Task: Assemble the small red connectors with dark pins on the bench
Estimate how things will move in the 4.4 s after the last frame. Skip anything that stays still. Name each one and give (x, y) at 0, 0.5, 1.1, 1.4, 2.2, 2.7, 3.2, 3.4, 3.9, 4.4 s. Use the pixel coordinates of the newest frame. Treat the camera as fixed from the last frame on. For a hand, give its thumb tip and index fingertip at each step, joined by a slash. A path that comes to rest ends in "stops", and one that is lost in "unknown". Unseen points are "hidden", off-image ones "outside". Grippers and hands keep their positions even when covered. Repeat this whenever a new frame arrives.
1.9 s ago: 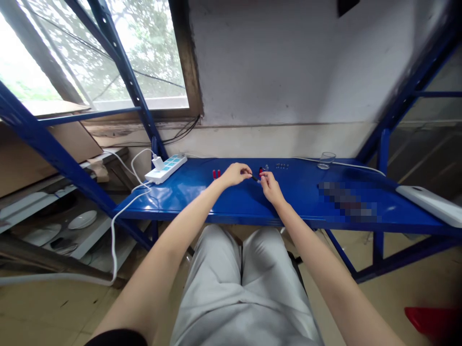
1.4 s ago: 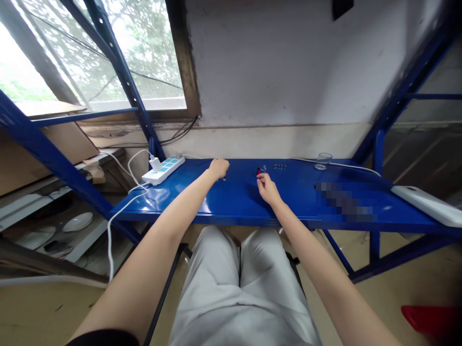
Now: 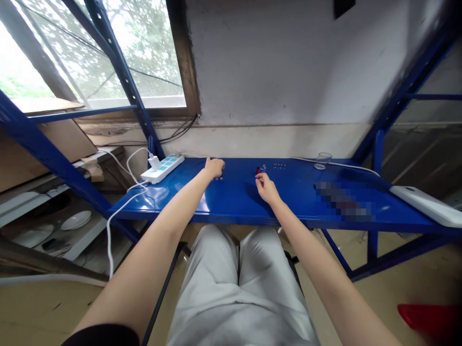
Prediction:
red connector: (258, 172) (258, 172) (258, 172) (257, 173) (257, 175) (249, 177) (246, 180) stops
left hand: (219, 173)/(224, 171) (219, 174)/(224, 171) (252, 175)/(256, 159) (257, 179)/(261, 163) (255, 175)/(255, 176) (245, 178)/(245, 178) (241, 180)/(242, 181) stops
right hand: (257, 181)/(255, 178) (257, 181)/(255, 178) (271, 182)/(269, 179) (267, 185)/(263, 182) (266, 185)/(262, 183) (260, 182)/(261, 179) (257, 180)/(260, 176) unknown

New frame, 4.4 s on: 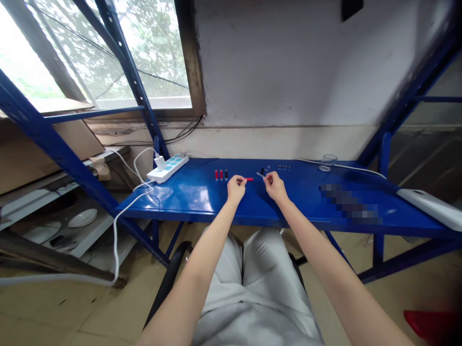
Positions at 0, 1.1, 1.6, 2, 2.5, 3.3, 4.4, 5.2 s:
red connector: (249, 180) (249, 177) (255, 177) (256, 178) (257, 180) (256, 180) (241, 169) (231, 174)
clear plastic tube: (261, 175) (257, 178) (259, 180) hidden hidden hidden (242, 174) (231, 179)
left hand: (245, 180)/(245, 181) (245, 179)/(246, 178) (252, 184)/(252, 174) (253, 186)/(255, 176) (249, 183)/(251, 179) (251, 181)/(251, 178) (239, 167)/(241, 168) (229, 171)/(232, 172)
right hand: (265, 178)/(265, 179) (264, 178)/(263, 179) (259, 182)/(259, 178) (259, 183)/(257, 179) (259, 184)/(256, 180) (259, 183)/(254, 181) (260, 183)/(255, 180) (259, 186)/(254, 184)

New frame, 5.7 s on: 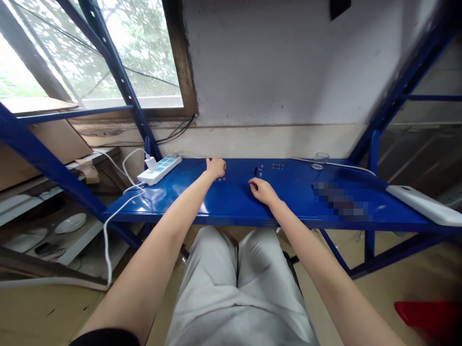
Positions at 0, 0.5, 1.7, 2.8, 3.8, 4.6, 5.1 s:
black connector: (256, 171) (256, 171) hidden (242, 178) (244, 179) (246, 180) (248, 183)
clear plastic tube: (260, 175) (260, 175) (260, 175) (260, 174) (253, 177) (252, 179) (251, 183)
left hand: (222, 171)/(225, 171) (223, 172)/(225, 171) (254, 174)/(256, 170) (238, 180)/(237, 180) (239, 181)/(239, 181) (241, 182)/(241, 182) (243, 183)/(243, 181)
right hand: (252, 186)/(247, 184) (252, 186)/(247, 184) (268, 181)/(265, 176) (255, 180)/(257, 175) (260, 173)/(261, 176) (254, 176)/(256, 179) (251, 179)/(252, 180)

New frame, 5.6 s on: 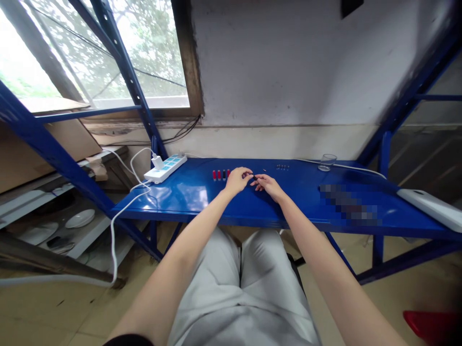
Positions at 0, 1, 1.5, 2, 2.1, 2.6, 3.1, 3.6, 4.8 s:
black connector: (253, 178) (234, 171) stops
clear plastic tube: (256, 181) (234, 177) (233, 178) hidden hidden hidden hidden hidden (232, 177)
left hand: (251, 175)/(252, 173) (235, 169)/(235, 170) (234, 170)/(234, 169) (235, 175)/(236, 181) (233, 177)/(234, 183) (233, 177)/(234, 184) (233, 178)/(235, 184) (233, 178)/(234, 185) (220, 174)/(224, 180)
right hand: (256, 179)/(255, 178) (255, 181)/(253, 180) (254, 181)/(254, 180) (258, 177)/(259, 182) (259, 178)/(260, 184) (260, 179)/(261, 187) (260, 180)/(261, 187) (260, 180)/(261, 187) (246, 181)/(247, 181)

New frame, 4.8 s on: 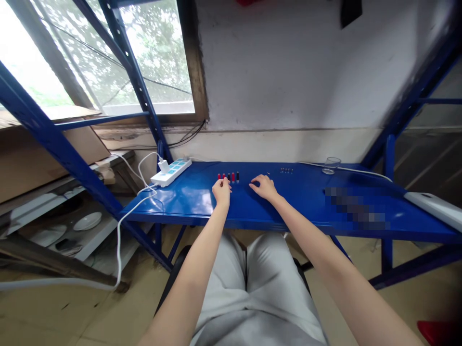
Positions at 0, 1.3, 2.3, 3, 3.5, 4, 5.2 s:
black connector: (238, 175) (239, 180) (248, 184) (247, 184) (248, 184) (247, 184) (241, 180)
clear plastic tube: (238, 181) hidden (253, 184) (252, 184) (253, 184) (252, 184) (253, 179)
right hand: (251, 184)/(251, 184) (243, 183)/(242, 183) (256, 180)/(257, 189) (255, 179)/(256, 189) (256, 179)/(257, 188) (255, 180)/(256, 189) (262, 176)/(261, 187)

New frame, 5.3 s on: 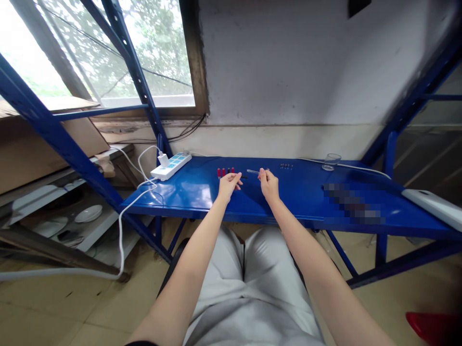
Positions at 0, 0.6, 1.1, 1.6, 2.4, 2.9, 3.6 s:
black connector: (243, 177) (243, 180) (244, 181) (245, 180) (263, 168) stops
right hand: (262, 171)/(259, 180) (245, 182)/(245, 186) (245, 183)/(243, 185) (244, 186)/(246, 188) (262, 172)/(263, 171) (264, 172)/(265, 172) (267, 174)/(267, 174)

